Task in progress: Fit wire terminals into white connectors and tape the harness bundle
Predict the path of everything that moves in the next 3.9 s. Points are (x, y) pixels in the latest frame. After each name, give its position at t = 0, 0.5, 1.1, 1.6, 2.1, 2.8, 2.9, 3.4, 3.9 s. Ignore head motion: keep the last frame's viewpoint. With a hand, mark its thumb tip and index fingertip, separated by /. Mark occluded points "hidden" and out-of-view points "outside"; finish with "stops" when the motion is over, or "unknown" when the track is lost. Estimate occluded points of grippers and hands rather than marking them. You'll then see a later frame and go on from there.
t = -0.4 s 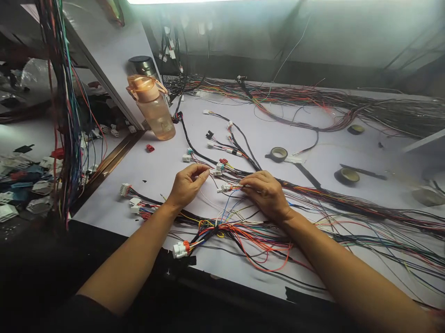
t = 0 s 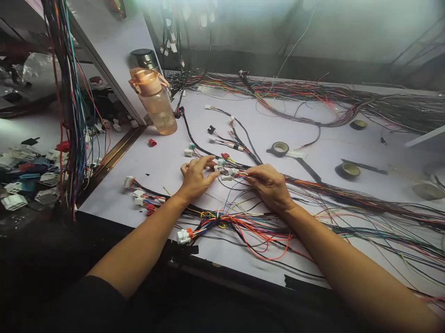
bunch of thin wires with small white connectors: (229, 173) (230, 169) (230, 171) (233, 169) (233, 168) (234, 165) (234, 165) (229, 166) (240, 141)
left hand: (219, 174)/(216, 159) (220, 170)/(217, 165) (213, 163)/(212, 162) (150, 156)/(148, 150) (188, 230)/(197, 213) (221, 176)/(221, 157) (224, 173)/(226, 159) (232, 173)/(232, 158) (193, 159)/(203, 160)
right hand: (246, 177)/(244, 176) (247, 175)/(245, 175) (248, 173)/(246, 174) (251, 172)/(248, 170) (250, 172)/(247, 171) (254, 169)/(251, 167) (254, 168)/(251, 167) (243, 172)/(238, 165) (248, 149)/(245, 156)

